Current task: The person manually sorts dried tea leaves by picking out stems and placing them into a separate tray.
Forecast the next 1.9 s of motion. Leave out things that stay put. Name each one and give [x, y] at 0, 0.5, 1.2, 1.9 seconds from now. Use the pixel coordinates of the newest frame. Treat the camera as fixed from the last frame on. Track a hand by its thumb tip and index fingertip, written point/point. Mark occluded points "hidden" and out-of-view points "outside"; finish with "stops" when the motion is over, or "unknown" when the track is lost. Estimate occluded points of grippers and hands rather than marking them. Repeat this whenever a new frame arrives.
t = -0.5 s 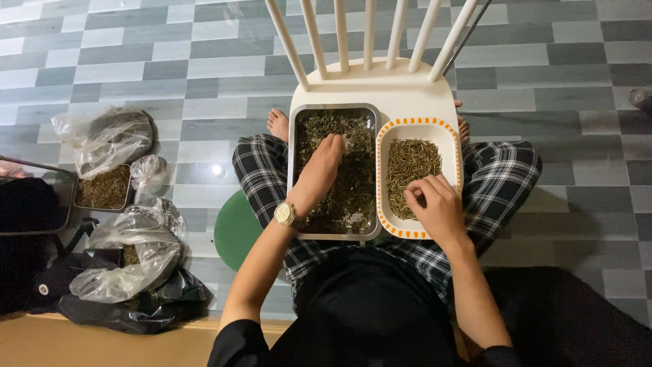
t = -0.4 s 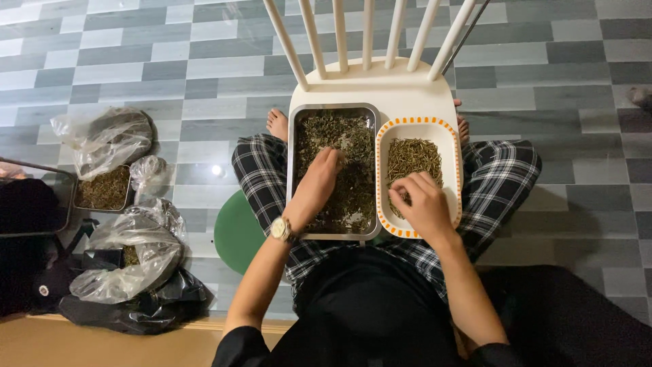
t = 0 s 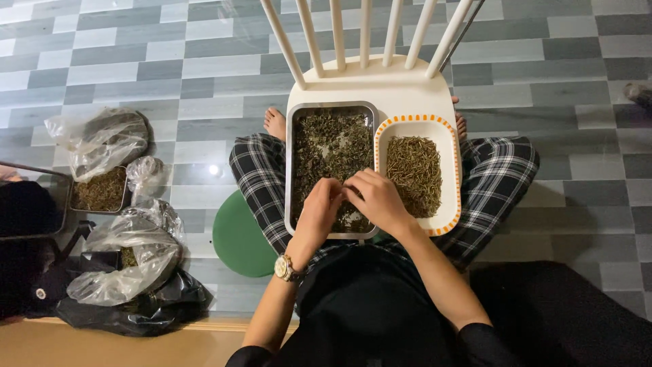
dried tea stem: [342, 186] [340, 184] [339, 189] [375, 188]
right hand: [345, 192]/[349, 187] [349, 178]/[345, 179] [340, 195]/[345, 190] [373, 192]/[376, 189]

